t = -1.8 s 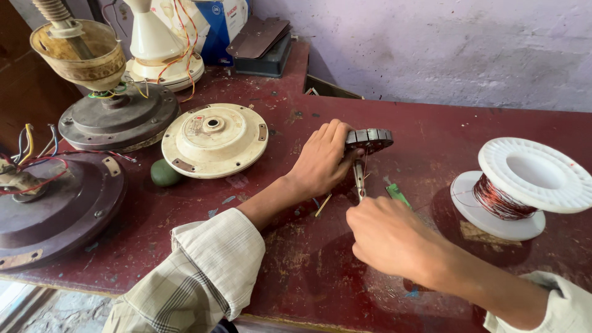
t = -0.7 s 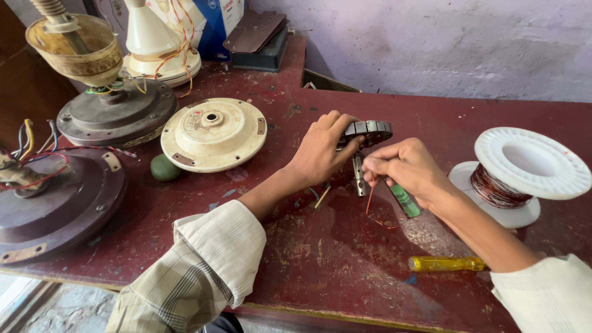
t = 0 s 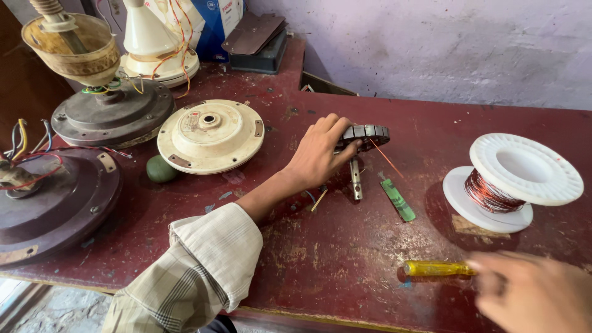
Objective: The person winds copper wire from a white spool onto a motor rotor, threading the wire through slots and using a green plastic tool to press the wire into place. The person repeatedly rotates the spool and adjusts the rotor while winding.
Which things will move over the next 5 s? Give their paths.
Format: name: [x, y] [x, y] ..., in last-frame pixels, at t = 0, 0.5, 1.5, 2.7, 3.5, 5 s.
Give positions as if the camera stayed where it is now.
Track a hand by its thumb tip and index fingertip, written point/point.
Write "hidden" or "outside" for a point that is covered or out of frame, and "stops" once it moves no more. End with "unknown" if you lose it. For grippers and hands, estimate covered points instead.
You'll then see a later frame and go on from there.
flat green plastic tool: [398, 200] [398, 200] [398, 200] [409, 148] [404, 115] [412, 126]
right hand: [485, 278]/[477, 266] [447, 187]/[438, 176] [496, 260]/[479, 245] [392, 155]/[397, 160] [382, 114]/[371, 101] [382, 126]/[384, 118]

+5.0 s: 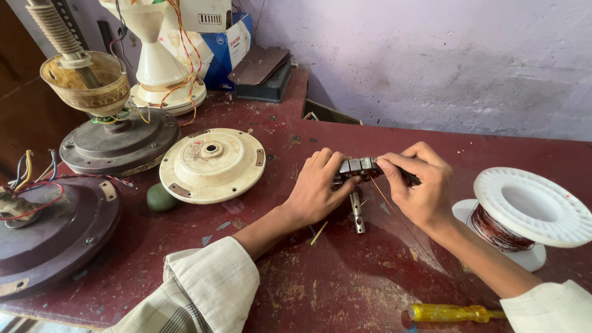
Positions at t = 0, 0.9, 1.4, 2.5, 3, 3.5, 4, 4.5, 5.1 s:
flat green plastic tool: [403, 173] [390, 173] [386, 179] [387, 156] [402, 151] [384, 167] [385, 188] [399, 170] [366, 192]
yellow-handled screwdriver: [456, 314] [456, 314] [456, 314] [456, 314] [456, 314] [456, 314] [456, 314] [452, 321] [450, 328]
left hand: [356, 181]/[346, 162] [356, 183]/[342, 164] [358, 182]/[345, 164] [352, 188]/[356, 156] [352, 194]/[345, 176] [353, 195]/[359, 154] [353, 193]/[358, 158] [352, 194]/[358, 162] [353, 193]/[354, 161]
right hand: [380, 160]/[382, 153] [376, 163]/[378, 155] [368, 164]/[368, 158] [383, 152]/[379, 139] [396, 152]/[396, 130] [386, 172]/[377, 158] [391, 189]/[367, 174] [400, 175]/[386, 152] [375, 191]/[351, 179]

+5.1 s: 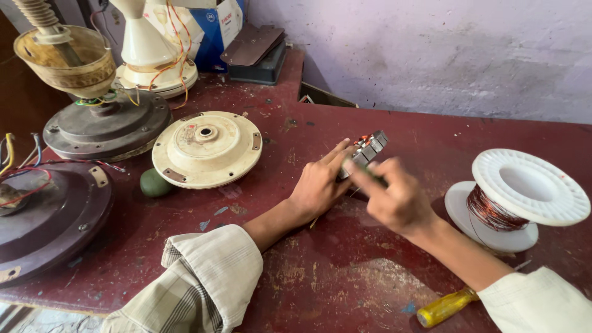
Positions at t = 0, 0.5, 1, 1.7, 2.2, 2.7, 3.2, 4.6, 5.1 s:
flat green plastic tool: [369, 175] [377, 170] [369, 170] [367, 175] [372, 172] [390, 161] [374, 164] [398, 145] [391, 151]
right hand: [376, 175]/[352, 163] [380, 170]/[358, 159] [382, 180]/[356, 161] [379, 184]/[352, 161] [380, 181]/[357, 158] [395, 174]/[375, 147] [386, 174]/[357, 162] [397, 147]/[386, 128] [403, 155]/[382, 134]

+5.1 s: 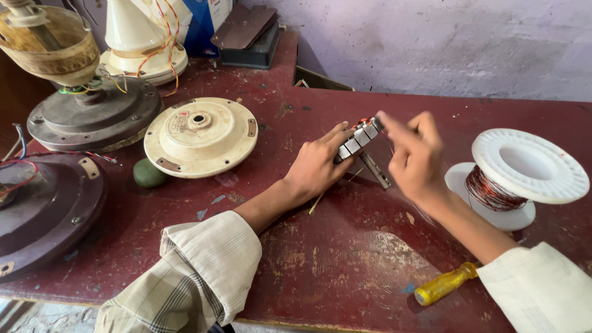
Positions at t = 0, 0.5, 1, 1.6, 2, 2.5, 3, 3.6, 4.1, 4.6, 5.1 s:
slotted metal motor rotor with shaft: [358, 142] [362, 137] [360, 142] [359, 142] [373, 142] [373, 139] [365, 140] stops
flat green plastic tool: [390, 132] [366, 159] [416, 143] [425, 153] [433, 163] stops
thin copper wire strand: [395, 163] [395, 163] [395, 163] [395, 163] [395, 163] [387, 158] [389, 144] [355, 165] [354, 192] [357, 192] [363, 212]
left hand: [350, 160]/[353, 129] [349, 158]/[354, 127] [349, 158]/[357, 130] [344, 156]/[343, 138] [357, 155]/[354, 137] [354, 151]/[348, 134] [353, 151]/[346, 140] stops
right hand: [401, 138]/[381, 116] [366, 158]/[346, 155] [417, 149]/[414, 132] [391, 139]/[387, 125] [395, 147]/[396, 128] [379, 160]/[376, 174] [400, 129]/[385, 142] [362, 174]/[355, 173] [351, 239]/[365, 250] [336, 249]/[361, 250] [448, 149]/[497, 135]

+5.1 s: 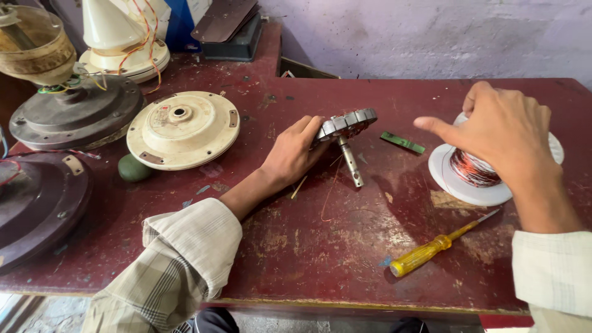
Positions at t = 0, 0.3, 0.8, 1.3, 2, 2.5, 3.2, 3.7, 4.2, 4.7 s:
slotted metal motor rotor with shaft: [342, 129] [341, 129] [342, 133] [352, 126] [364, 115] stops
white spool of copper wire: [490, 162] [495, 156] [446, 105] [469, 159] [342, 66] [310, 78] [391, 177] [237, 50] [379, 182] [331, 105]
left hand: [329, 141]/[323, 125] [326, 144]/[318, 131] [329, 145]/[326, 127] [353, 136]/[355, 115] [299, 94]/[278, 67] [271, 76]/[258, 31] [342, 123]/[360, 85] [203, 38]/[179, 13] [344, 149]/[364, 114] [305, 89]/[287, 84]
right hand: [427, 131]/[475, 115] [440, 149]/[477, 113] [476, 84]/[474, 62] [462, 116]/[428, 112] [386, 150]/[369, 182] [430, 117]/[428, 123] [410, 135]/[400, 141] [365, 174]/[358, 181] [371, 156]/[364, 147] [344, 193]/[341, 163]

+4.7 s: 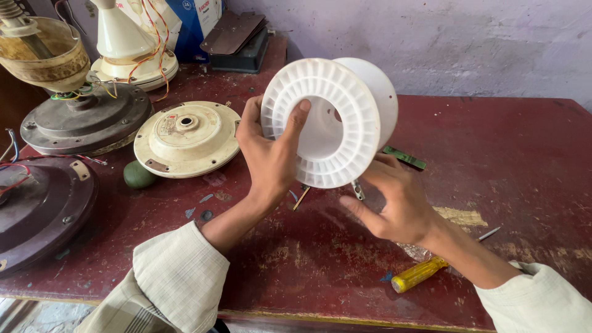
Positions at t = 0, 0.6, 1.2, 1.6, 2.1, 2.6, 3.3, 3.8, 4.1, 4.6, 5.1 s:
slotted metal motor rotor with shaft: [355, 185] hidden hidden [361, 137] [380, 139] [343, 141] [346, 141] [345, 139] [345, 139] [349, 138] [345, 135]
white spool of copper wire: [329, 120] [362, 139] [393, 145] [455, 194] [438, 207] [414, 179] [437, 170] [465, 184] stops
left hand: [305, 104]/[288, 99] [333, 141]/[326, 113] [356, 170]/[356, 136] [333, 171]/[329, 128] [363, 157]/[359, 108] [340, 161]/[338, 119] [320, 161]/[334, 128] [326, 154]/[335, 127] [331, 157]/[332, 126] [345, 151]/[342, 122] [339, 148]/[348, 123]
right hand: [342, 205]/[340, 176] [402, 161]/[383, 137] [448, 107]/[409, 120] [467, 126]/[455, 144] [425, 152]/[415, 167] [443, 165]/[431, 132] [456, 143]/[451, 135] [462, 147]/[457, 134] [388, 158]/[390, 129] [358, 161]/[366, 127] [369, 137]/[360, 117]

